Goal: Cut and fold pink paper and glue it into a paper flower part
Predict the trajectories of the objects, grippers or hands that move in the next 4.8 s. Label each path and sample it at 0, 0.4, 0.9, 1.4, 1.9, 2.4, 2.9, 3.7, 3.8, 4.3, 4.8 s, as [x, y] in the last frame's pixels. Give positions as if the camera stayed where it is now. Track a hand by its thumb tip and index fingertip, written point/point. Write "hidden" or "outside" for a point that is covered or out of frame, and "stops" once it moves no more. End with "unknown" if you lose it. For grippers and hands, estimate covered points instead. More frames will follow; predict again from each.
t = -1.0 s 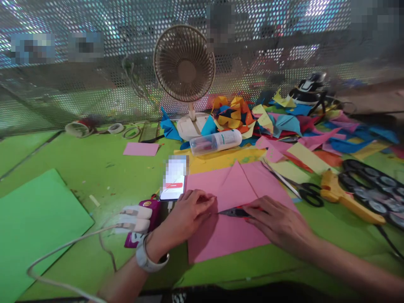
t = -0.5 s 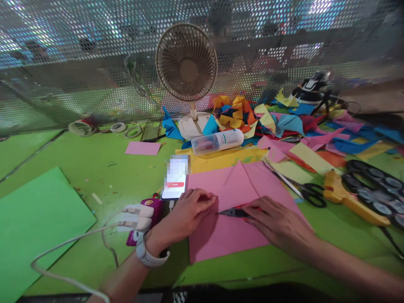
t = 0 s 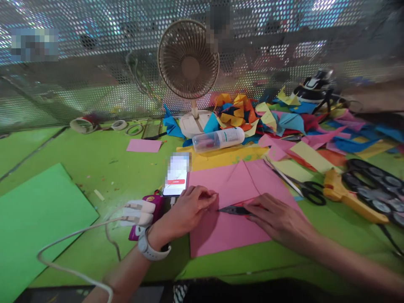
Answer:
red utility knife: [244, 209] [248, 207] [272, 189] [262, 177] [284, 178] [282, 201] [276, 187] [290, 182] stops
folded pink paper piece: [239, 189] [240, 188] [236, 197] [235, 194] [236, 191] [240, 199] [241, 201] [238, 202] [238, 202] [240, 201] [242, 197]
left hand: [210, 206]/[223, 197] [211, 209]/[224, 198] [240, 258]/[254, 229] [244, 230]/[244, 201] [249, 211]/[235, 181] [238, 208]/[228, 179] [237, 213]/[228, 181] [233, 213]/[226, 183] [233, 213]/[227, 184] [234, 211]/[233, 185] [244, 220]/[239, 190]
right hand: [252, 219]/[244, 209] [256, 214]/[247, 206] [274, 193]/[266, 187] [262, 180]/[255, 176] [282, 181]/[272, 176] [279, 207]/[264, 194] [272, 189]/[261, 171] [246, 215]/[237, 187] [246, 214]/[238, 186] [247, 214]/[238, 186] [264, 188]/[260, 173]

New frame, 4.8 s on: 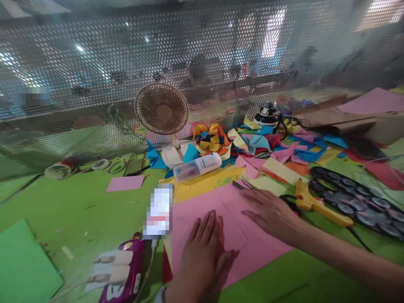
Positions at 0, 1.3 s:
red utility knife: [254, 194] [265, 204]
right hand: [246, 211]/[240, 196] [277, 211]/[260, 201]

